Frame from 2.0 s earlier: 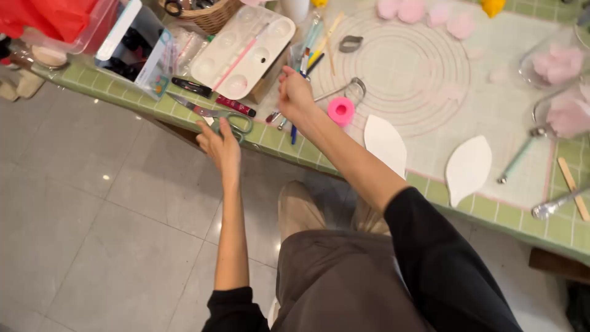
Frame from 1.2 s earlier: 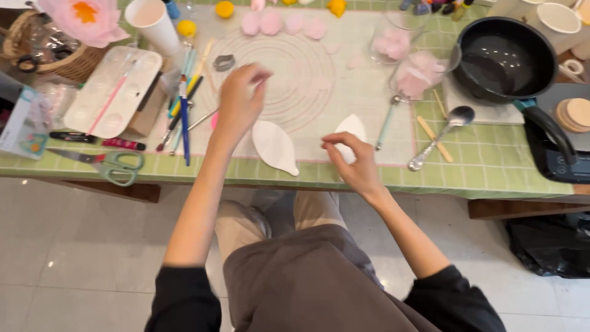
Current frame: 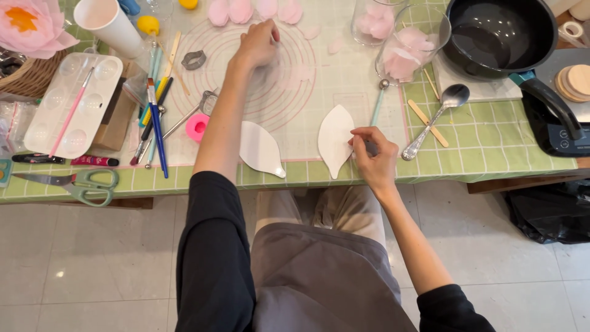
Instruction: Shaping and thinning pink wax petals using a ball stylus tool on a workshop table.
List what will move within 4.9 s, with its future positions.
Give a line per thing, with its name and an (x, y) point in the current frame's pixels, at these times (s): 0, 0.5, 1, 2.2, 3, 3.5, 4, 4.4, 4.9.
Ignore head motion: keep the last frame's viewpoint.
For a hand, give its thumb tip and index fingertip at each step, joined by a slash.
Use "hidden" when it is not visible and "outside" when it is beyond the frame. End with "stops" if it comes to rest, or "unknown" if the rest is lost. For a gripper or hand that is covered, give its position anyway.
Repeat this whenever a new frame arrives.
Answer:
white leaf-shaped veiner mold, top half: (260, 148) (260, 148) (260, 148) (255, 153) (336, 142) (335, 147) (331, 138) (338, 138) (335, 134)
pink wax petal: hidden hidden (324, 145) (333, 161) stops
left hand: (270, 50)/(276, 43) (273, 46)/(272, 43) (332, 137)/(333, 135) (244, 148)/(228, 139) (326, 129)/(319, 116) (327, 146)/(324, 138) (323, 177)/(328, 169) (336, 178)/(334, 152) (328, 156)/(323, 152)
right hand: (358, 136)/(355, 131) (361, 136)/(357, 131) (366, 138)/(358, 128) (346, 172)/(339, 161) (364, 152)/(358, 131) (357, 161)/(353, 144) (347, 175)/(337, 160) (345, 162)/(346, 154) (343, 158)/(341, 149)

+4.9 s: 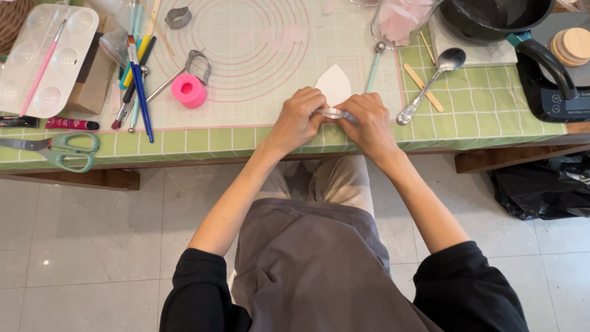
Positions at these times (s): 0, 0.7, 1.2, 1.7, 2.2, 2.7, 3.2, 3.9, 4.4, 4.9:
white leaf-shaped veiner mold, top half: (333, 91) (333, 90) (333, 86) (331, 87) (336, 84) (333, 87) (336, 90) (300, 59) (256, 105) (256, 105)
pink wax petal: (330, 108) (330, 108) (330, 108) (330, 108) (330, 108) (330, 108) (330, 108) (330, 108) (330, 108) (325, 92)
left hand: (325, 116)/(321, 112) (342, 128)/(328, 109) (337, 117)/(332, 100) (321, 114)/(328, 95) (326, 106)/(329, 97) (324, 107)/(326, 98) (323, 107)/(323, 100) (278, 67)/(285, 63) (310, 124)/(301, 104) (316, 95)/(318, 94)
right hand: (340, 120)/(339, 109) (342, 117)/(337, 107) (340, 112)/(341, 98) (345, 107)/(339, 97) (344, 108)/(340, 96) (344, 108)/(338, 97) (343, 122)/(331, 119) (338, 128)/(333, 115) (333, 122)/(330, 116) (344, 131)/(341, 125)

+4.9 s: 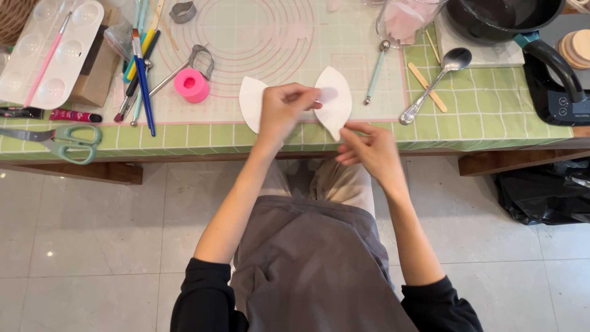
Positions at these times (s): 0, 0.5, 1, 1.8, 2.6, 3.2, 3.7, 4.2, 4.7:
teal ball stylus tool: (376, 74) (376, 74) (365, 54) (369, 128) (365, 136) (365, 135) (362, 126) (366, 132) (384, 111)
pink wax petal: (326, 94) (393, 123) (415, 135) (390, 131) (394, 133) (392, 135) (391, 135) (389, 134) (405, 116)
left hand: (318, 96)/(320, 95) (382, 115)/(381, 105) (364, 59)/(356, 56) (362, 137)/(348, 137) (359, 141)/(347, 140) (361, 142)/(348, 142) (350, 132)/(345, 151) (361, 138)/(347, 147) (382, 119)/(368, 122)
right hand: (345, 133)/(342, 126) (449, 104)/(405, 75) (450, 112)/(423, 76) (435, 95)/(383, 82) (451, 98)/(391, 80) (438, 99)/(391, 86) (433, 100)/(384, 88) (434, 99)/(387, 85) (438, 95)/(405, 78)

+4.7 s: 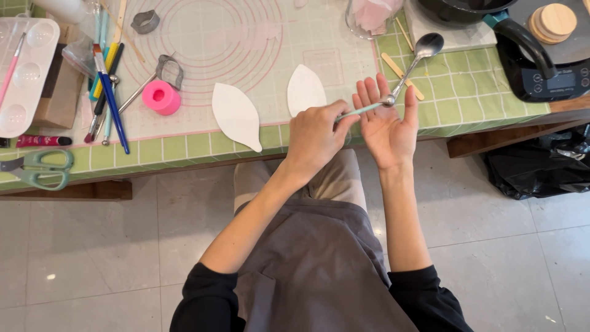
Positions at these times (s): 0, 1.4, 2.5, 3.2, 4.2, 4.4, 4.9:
teal ball stylus tool: (360, 111) (334, 72) stops
pink wax petal: (384, 113) (307, 115) (282, 135) (289, 129) (229, 20) (249, 5) outside
left hand: (359, 118)/(346, 123) (307, 114)/(310, 102) (272, 129)/(275, 119) (274, 117)/(279, 113) (224, 13)/(224, 8) outside (200, 31)/(210, 25)
right hand: (414, 89)/(380, 74) (316, 108)/(307, 112) (289, 130)/(283, 136) (300, 118)/(285, 121) (334, 81)/(334, 72) (341, 82)/(338, 78) (339, 80)/(333, 82)

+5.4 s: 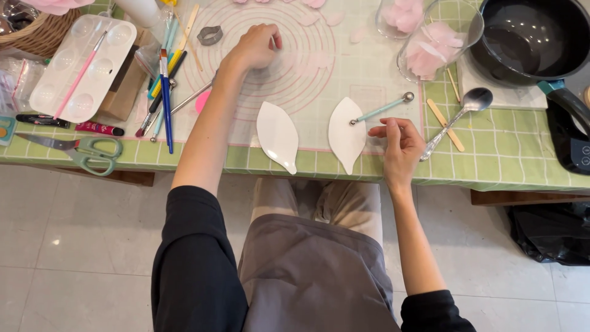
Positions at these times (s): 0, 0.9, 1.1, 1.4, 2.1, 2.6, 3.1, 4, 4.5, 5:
white leaf-shaped veiner mold, top half: (277, 136) (277, 136) (277, 136) (277, 136) (277, 136) (278, 132) (351, 126) stops
teal ball stylus tool: (381, 109) (409, 121) (421, 138) stops
pink wax petal: hidden (334, 140) (347, 156) (347, 151) (349, 148) (352, 149) hidden hidden hidden hidden
left hand: (270, 55)/(276, 47) (340, 120)/(339, 119) (355, 140)/(350, 140) (354, 134)/(349, 133) (352, 136)/(346, 132) (257, 115)/(247, 111) (335, 108)/(335, 91) (341, 120)/(338, 107) (350, 184)/(358, 166) (350, 162)/(359, 153)
right hand: (392, 121)/(384, 122) (385, 119)/(387, 113) (384, 138)/(386, 128) (356, 172)/(353, 160) (358, 175)/(355, 163) (365, 165)/(362, 153) (374, 125)/(368, 123) (373, 129)/(377, 127) (367, 165)/(363, 153) (362, 167)/(364, 155)

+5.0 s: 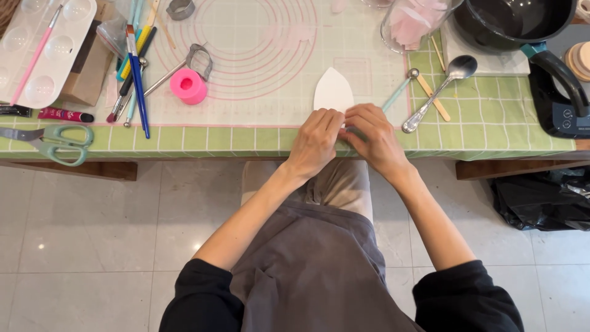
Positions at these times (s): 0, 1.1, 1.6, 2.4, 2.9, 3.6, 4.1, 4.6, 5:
left hand: (332, 132)/(340, 122) (329, 118)/(331, 115) (340, 130)/(337, 109) (342, 121)/(340, 111) (320, 113)/(327, 109) (332, 122)/(331, 105) (333, 122)/(333, 104) (328, 116)/(328, 103) (326, 115)/(328, 104)
right hand: (344, 136)/(345, 123) (344, 124)/(341, 112) (348, 121)/(344, 112) (341, 123)/(342, 110) (346, 118)/(341, 101) (348, 116)/(344, 104) (348, 112)/(341, 101) stops

